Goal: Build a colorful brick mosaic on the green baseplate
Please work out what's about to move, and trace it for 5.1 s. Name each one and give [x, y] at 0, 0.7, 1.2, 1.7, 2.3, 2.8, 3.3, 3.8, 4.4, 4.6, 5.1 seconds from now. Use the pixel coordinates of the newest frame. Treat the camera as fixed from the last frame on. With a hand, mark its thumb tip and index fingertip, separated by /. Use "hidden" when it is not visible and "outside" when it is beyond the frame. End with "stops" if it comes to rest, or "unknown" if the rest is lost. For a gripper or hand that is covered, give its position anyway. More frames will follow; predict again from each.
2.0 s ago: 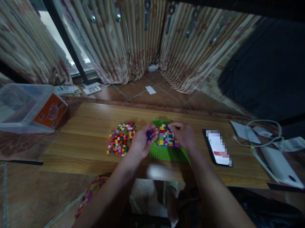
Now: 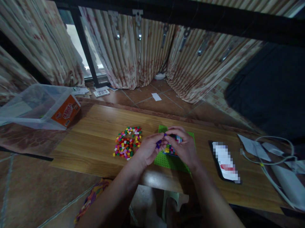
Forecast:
handful of purple bricks: [159, 144] [158, 143] [158, 143] [158, 143] [157, 144] [155, 141] [158, 142] [153, 141] [153, 142] [154, 141] [156, 142]
small purple brick: [165, 135] [170, 135] [172, 135] [173, 136] [173, 135] [174, 134] hidden hidden hidden hidden hidden
small purple brick: hidden hidden hidden hidden hidden hidden hidden [176, 130] [170, 133] stops
left hand: [165, 135]/[166, 137] [168, 135]/[167, 139] [164, 133]/[165, 137] [163, 134]/[165, 137] [165, 135]/[166, 138] [155, 129]/[162, 135] [152, 126]/[163, 132] [154, 129]/[159, 133] [158, 132]/[161, 132] [158, 134]/[162, 133] [158, 135]/[164, 134]
right hand: [167, 136]/[165, 134] [167, 138]/[165, 137] [175, 135]/[174, 135] [174, 135]/[174, 135] [172, 135]/[173, 134] [181, 130]/[181, 128] [163, 141]/[160, 138] [178, 131]/[176, 131] [173, 135]/[171, 134] stops

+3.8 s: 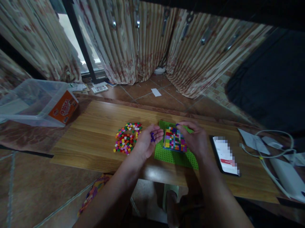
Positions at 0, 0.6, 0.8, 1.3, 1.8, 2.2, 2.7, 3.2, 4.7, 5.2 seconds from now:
handful of purple bricks: [153, 136] [153, 137] [154, 136] [156, 137] [157, 138] [159, 138] [158, 139] [153, 139] stops
small purple brick: [177, 125] [170, 128] [171, 127] [171, 126] [171, 127] hidden hidden hidden hidden hidden
left hand: [154, 125]/[159, 128] [158, 127]/[161, 128] [159, 129]/[162, 128] [159, 131]/[164, 129] [161, 132]/[165, 131] [157, 124]/[167, 129] [154, 121]/[166, 127] [155, 125]/[161, 129] [158, 127]/[161, 130] [155, 125]/[160, 129]
right hand: [178, 126]/[177, 126] [173, 130]/[171, 129] [173, 129]/[171, 129] [172, 128]/[171, 127] [171, 129]/[173, 123] [176, 125]/[176, 122] [162, 136]/[156, 134] [176, 126]/[173, 123] [169, 129]/[171, 126] [170, 128]/[172, 123]

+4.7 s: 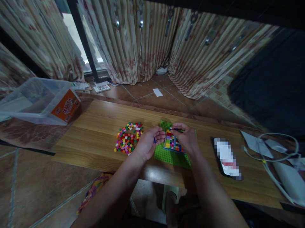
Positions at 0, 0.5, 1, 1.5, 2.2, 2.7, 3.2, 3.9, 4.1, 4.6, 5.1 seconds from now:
left hand: [159, 128]/[163, 130] [156, 125]/[162, 129] [149, 119]/[163, 124] [149, 119]/[165, 126] [160, 128]/[163, 130] [165, 129]/[169, 131] [166, 128]/[170, 134] [167, 130]/[169, 138] [160, 125]/[165, 129] [150, 117]/[165, 121] [152, 119]/[164, 124]
right hand: [171, 129]/[172, 126] [171, 129]/[174, 124] [163, 137]/[157, 135] [158, 138]/[155, 138] [176, 128]/[173, 127] [170, 129]/[168, 128] [173, 126]/[171, 126] [169, 127]/[168, 128] [182, 122]/[178, 122] [166, 137]/[160, 135] [166, 137]/[163, 136]

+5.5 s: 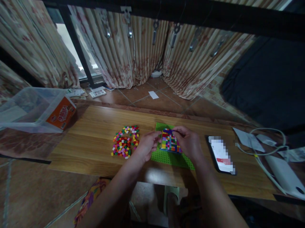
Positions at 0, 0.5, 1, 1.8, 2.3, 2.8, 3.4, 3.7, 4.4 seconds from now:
small purple brick: [173, 132] [163, 133] [165, 131] [164, 131] [165, 131] hidden hidden hidden hidden
left hand: [161, 134]/[162, 135] [163, 135]/[166, 139] [162, 135]/[167, 135] [163, 135]/[168, 142] [159, 131]/[161, 136] [145, 120]/[159, 124] [156, 129]/[159, 132] [163, 136]/[164, 134] [166, 140]/[169, 133]
right hand: [174, 131]/[171, 132] [166, 132]/[162, 134] [168, 129]/[167, 128] [164, 130]/[164, 129] [169, 127]/[167, 125] [154, 142]/[149, 140] [170, 133]/[167, 130] [171, 133]/[168, 132] [166, 133]/[167, 132]

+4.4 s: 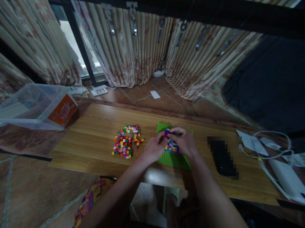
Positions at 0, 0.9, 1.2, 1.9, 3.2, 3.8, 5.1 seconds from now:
left hand: [168, 141]/[171, 133] [167, 144]/[169, 135] [166, 145]/[167, 137] [125, 122]/[125, 119] [123, 128]/[124, 128] [119, 127]/[120, 130] [117, 127]/[118, 128]
right hand: [168, 133]/[169, 132] [168, 134]/[169, 131] [182, 127]/[181, 129] [148, 143]/[142, 140] [131, 129]/[128, 128] [137, 136]/[135, 138] [137, 140]/[133, 141]

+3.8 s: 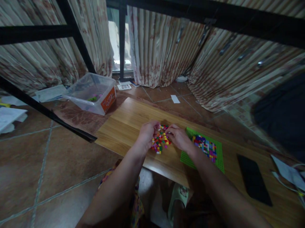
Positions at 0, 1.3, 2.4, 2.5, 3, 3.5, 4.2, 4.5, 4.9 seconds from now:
handful of yellow bricks: hidden hidden [154, 130] [149, 128] [146, 126] [145, 126] [144, 124] [143, 124] hidden
left hand: [159, 123]/[160, 125] [159, 122]/[160, 124] [154, 122]/[155, 122] [150, 121]/[151, 121] [147, 119]/[148, 119] [145, 120]/[146, 119] [144, 117]/[145, 118] [143, 117]/[145, 118] [153, 121]/[153, 124]
right hand: [167, 134]/[165, 136] [167, 138]/[163, 138] [160, 125]/[157, 124] [163, 122]/[160, 123] [161, 128]/[162, 130] [158, 126]/[156, 128] [160, 125]/[157, 125] [158, 127]/[155, 128] [159, 122]/[158, 124]

